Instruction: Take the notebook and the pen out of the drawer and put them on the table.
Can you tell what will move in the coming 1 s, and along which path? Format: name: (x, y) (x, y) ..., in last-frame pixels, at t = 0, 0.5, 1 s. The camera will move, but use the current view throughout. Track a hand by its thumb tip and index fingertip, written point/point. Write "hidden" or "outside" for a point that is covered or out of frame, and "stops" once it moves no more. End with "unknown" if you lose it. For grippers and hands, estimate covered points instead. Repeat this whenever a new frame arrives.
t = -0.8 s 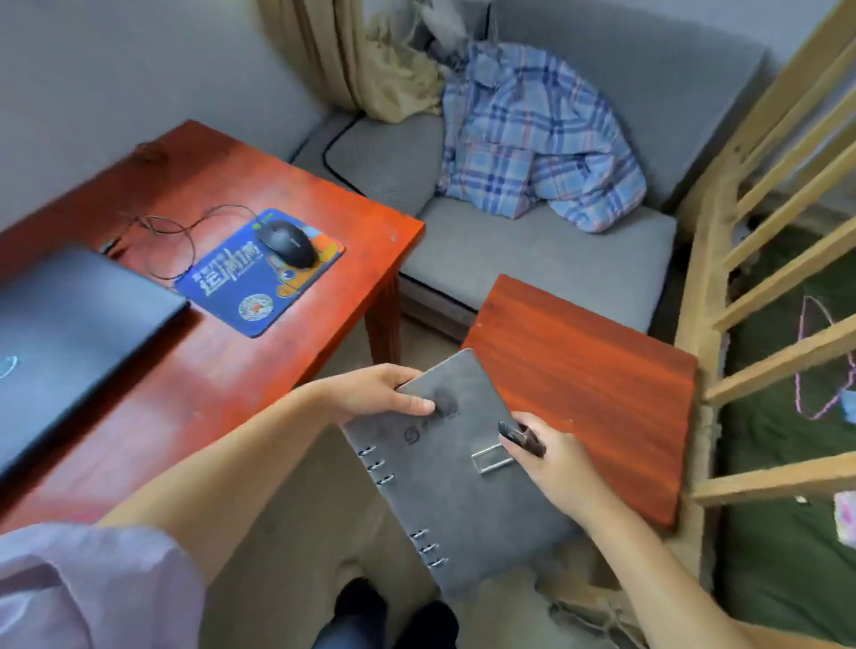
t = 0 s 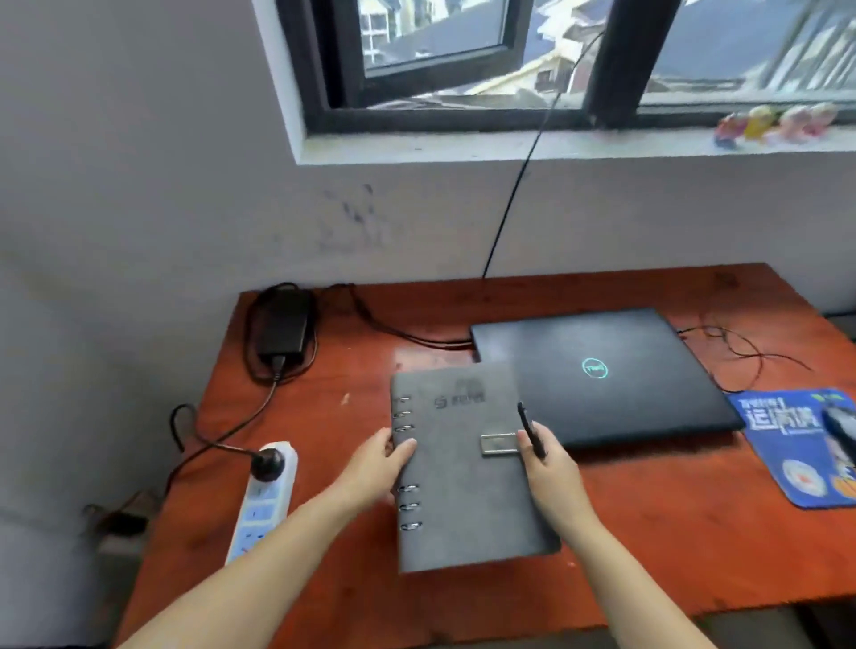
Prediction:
gray ring-bound notebook: (465, 466) (418, 460) (414, 460)
black pen: (531, 432) (466, 429) (413, 429)
left hand: (413, 444)/(407, 447) (376, 442)/(355, 451) (374, 449)/(355, 418)
right hand: (516, 436)/(510, 432) (463, 441)/(462, 433) (420, 440)/(421, 422)

